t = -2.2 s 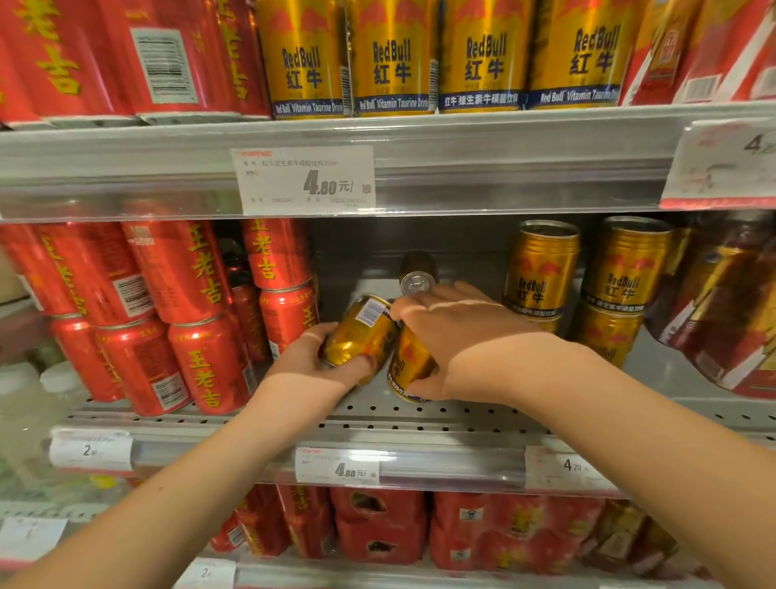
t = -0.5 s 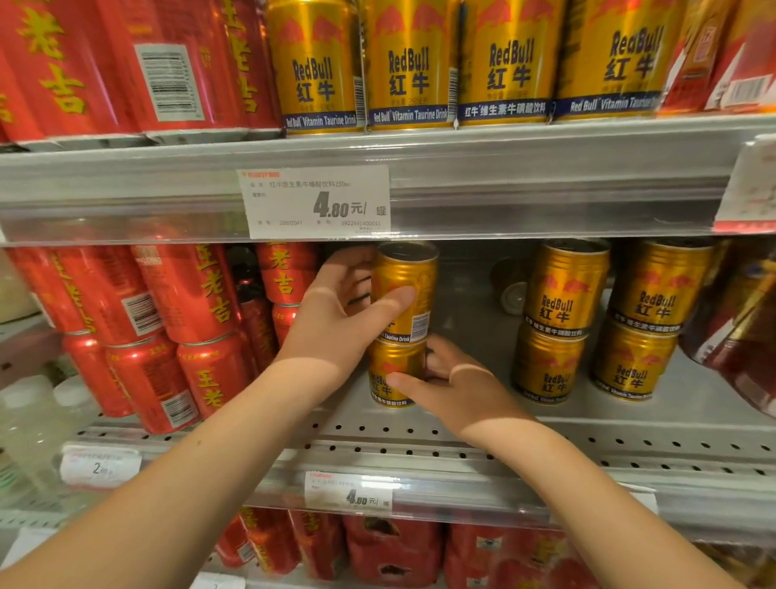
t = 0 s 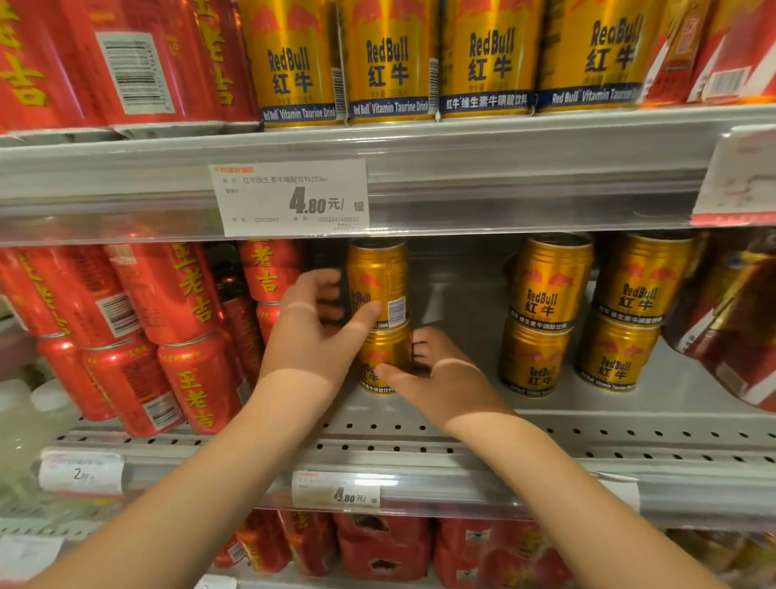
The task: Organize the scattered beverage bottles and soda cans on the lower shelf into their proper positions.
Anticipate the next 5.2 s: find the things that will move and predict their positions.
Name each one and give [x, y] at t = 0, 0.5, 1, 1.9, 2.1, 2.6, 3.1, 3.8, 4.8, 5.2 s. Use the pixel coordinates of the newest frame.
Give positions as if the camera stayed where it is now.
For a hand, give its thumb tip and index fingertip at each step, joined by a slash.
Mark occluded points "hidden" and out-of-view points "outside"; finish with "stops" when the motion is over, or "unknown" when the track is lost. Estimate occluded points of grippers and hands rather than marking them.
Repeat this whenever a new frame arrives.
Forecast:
stack of two gold Red Bull cans: [543, 317] [543, 317] [528, 321] [448, 326] stops
stack of two gold Red Bull cans: [633, 312] [633, 312] [583, 316] [502, 317] stops
gold Red Bull can: [631, 285] [631, 285] [631, 285] [631, 285] [631, 285] [606, 287] [614, 288] [590, 389] [589, 372] [583, 372]
left hand: [374, 305]/[347, 277] [557, 367]/[493, 319] [539, 346]/[514, 333] [509, 363]/[494, 373] [585, 350]/[577, 353] [615, 299]/[605, 264] [643, 295]/[610, 286] [610, 416]/[567, 346] [569, 412]/[528, 338] [468, 449]/[465, 461]
right hand: [375, 366]/[395, 341] [635, 345]/[659, 305] [561, 333]/[576, 297] [530, 356]/[553, 307] [607, 378]/[627, 340] [669, 385]/[682, 350] [676, 389]/[660, 350] [618, 423]/[607, 342] [574, 412]/[594, 370] [563, 406]/[597, 376]

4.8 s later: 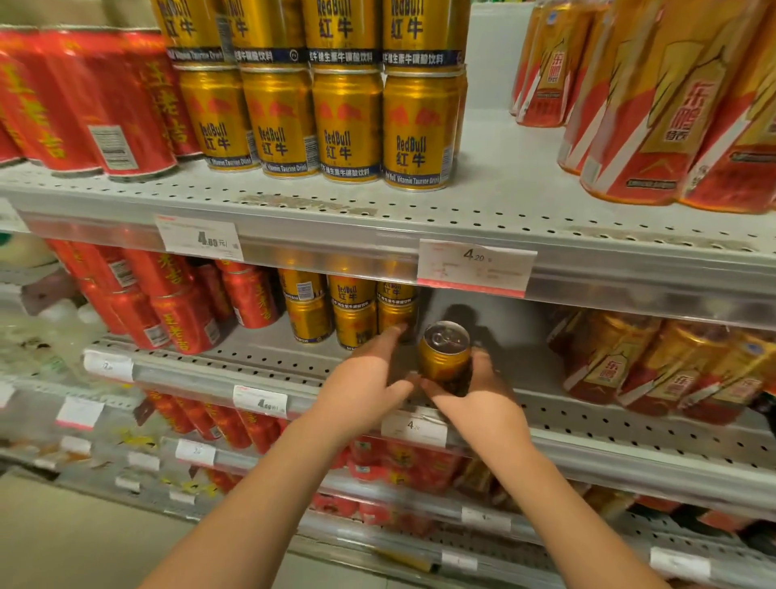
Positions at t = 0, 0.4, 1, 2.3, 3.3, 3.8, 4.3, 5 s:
gold Red Bull can: [302, 285] [302, 285] [302, 285] [253, 288] [258, 291] [277, 293] stops
gold Red Bull can: [309, 319] [309, 319] [309, 319] [272, 336] [271, 340] [283, 338] [282, 336] [289, 332]
stack of two gold Red Bull cans: [353, 308] [353, 308] [353, 308] [353, 308] [341, 297] [324, 313] stops
gold Red Bull can: [445, 351] [446, 350] [449, 322] [436, 304] stops
left hand: [414, 376]/[404, 322] [339, 388]/[340, 395] [290, 346]/[299, 341] [273, 322]/[257, 293] [267, 331]/[258, 290] [289, 332]/[270, 287] [290, 315]/[268, 290] [277, 329]/[258, 322]
right hand: [419, 376]/[461, 349] [421, 371]/[463, 354] [425, 340]/[461, 324] [323, 347]/[348, 321] [314, 308]/[362, 298] [300, 335]/[329, 309] [306, 319]/[345, 294] [371, 333]/[382, 317]

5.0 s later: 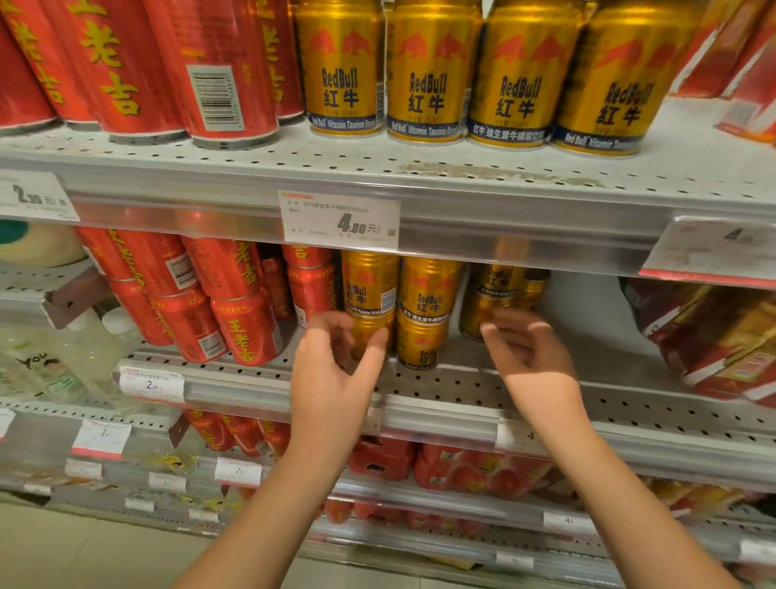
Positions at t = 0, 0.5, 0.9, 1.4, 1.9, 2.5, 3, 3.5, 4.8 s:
stack of two gold Red Bull cans: [490, 298] [490, 298] [494, 305] [504, 323] [502, 319] [481, 318] [471, 323] [471, 323] [482, 318]
gold Red Bull can: [531, 289] [531, 289] [531, 289] [531, 289] [531, 289] [531, 289] [526, 300] [509, 297] hidden
left hand: [383, 334]/[358, 326] [521, 324]/[474, 277] [511, 319]/[470, 291] [456, 350]/[455, 346] [386, 338]/[360, 299] [384, 331]/[366, 294] [383, 333]/[365, 294] [382, 333]/[365, 296] [390, 322]/[358, 274]
right hand: [480, 333]/[490, 313] [547, 320]/[542, 306] [536, 326]/[538, 299] [510, 350]/[511, 299] [511, 324]/[501, 293] [485, 322]/[480, 295] [512, 309]/[534, 290] [492, 308]/[493, 293] [470, 330]/[492, 300]

